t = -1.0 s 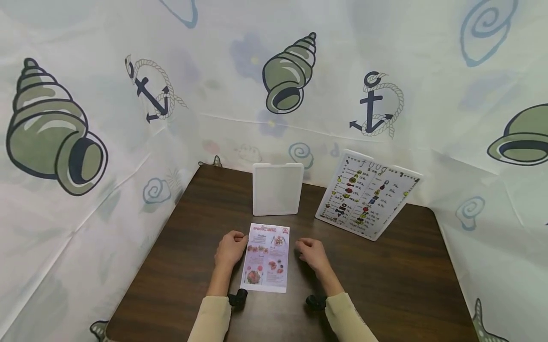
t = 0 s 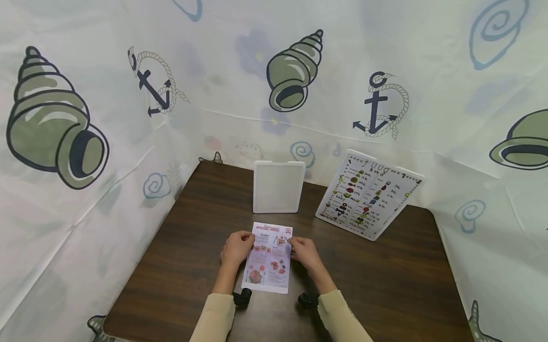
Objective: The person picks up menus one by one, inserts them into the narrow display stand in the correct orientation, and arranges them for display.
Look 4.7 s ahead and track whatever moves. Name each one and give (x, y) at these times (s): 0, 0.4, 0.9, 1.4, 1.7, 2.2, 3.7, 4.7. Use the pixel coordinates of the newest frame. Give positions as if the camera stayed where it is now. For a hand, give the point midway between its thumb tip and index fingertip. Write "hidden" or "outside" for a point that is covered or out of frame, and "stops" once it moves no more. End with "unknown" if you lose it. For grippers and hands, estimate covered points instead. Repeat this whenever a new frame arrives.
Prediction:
pink special menu sheet: (269, 257) (269, 257) (270, 256) (269, 256) (269, 256) (270, 252) (275, 228) (283, 202)
left hand: (246, 235) (245, 235) (246, 235) (246, 235) (246, 235) (246, 234) (251, 215) (255, 207)
right hand: (283, 239) (285, 238) (285, 237) (284, 236) (284, 235) (285, 231) (289, 220) (298, 195)

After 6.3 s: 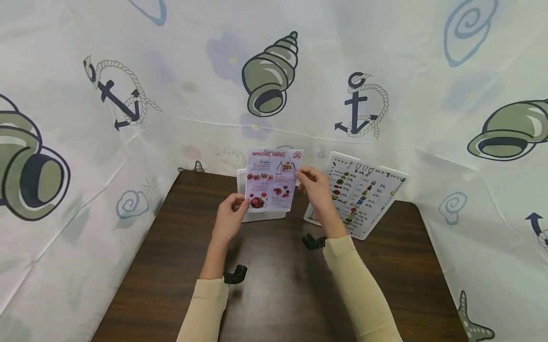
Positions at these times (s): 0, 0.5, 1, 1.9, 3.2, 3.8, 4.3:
pink special menu sheet: (272, 181) (270, 170) (273, 159) (270, 143) (267, 141) stops
left hand: (243, 200) (240, 195) (240, 182) (236, 167) (236, 163) stops
right hand: (289, 172) (287, 163) (291, 152) (290, 138) (287, 135) (285, 134) (283, 132)

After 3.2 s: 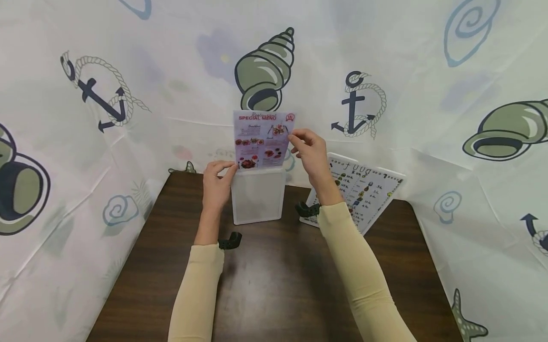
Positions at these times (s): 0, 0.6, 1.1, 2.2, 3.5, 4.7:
right hand: (283, 136) (281, 135) (278, 133) (272, 131) (275, 134) (275, 142)

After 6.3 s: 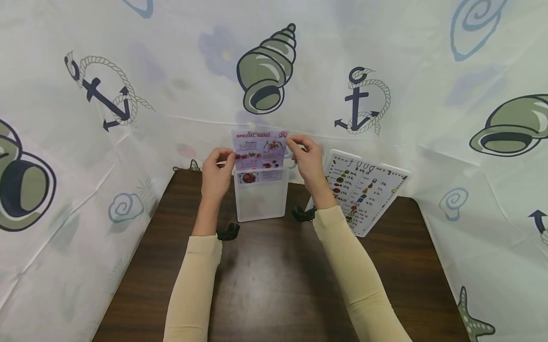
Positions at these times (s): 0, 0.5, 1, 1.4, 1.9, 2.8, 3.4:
pink special menu sheet: (260, 159) (260, 163) (261, 168) (260, 173) (261, 177) (262, 186) (261, 189)
left hand: (228, 153) (229, 157) (229, 159) (230, 159) (232, 162) (232, 169) (232, 169)
right hand: (280, 141) (282, 135) (280, 139) (278, 145) (280, 151) (279, 159) (277, 164)

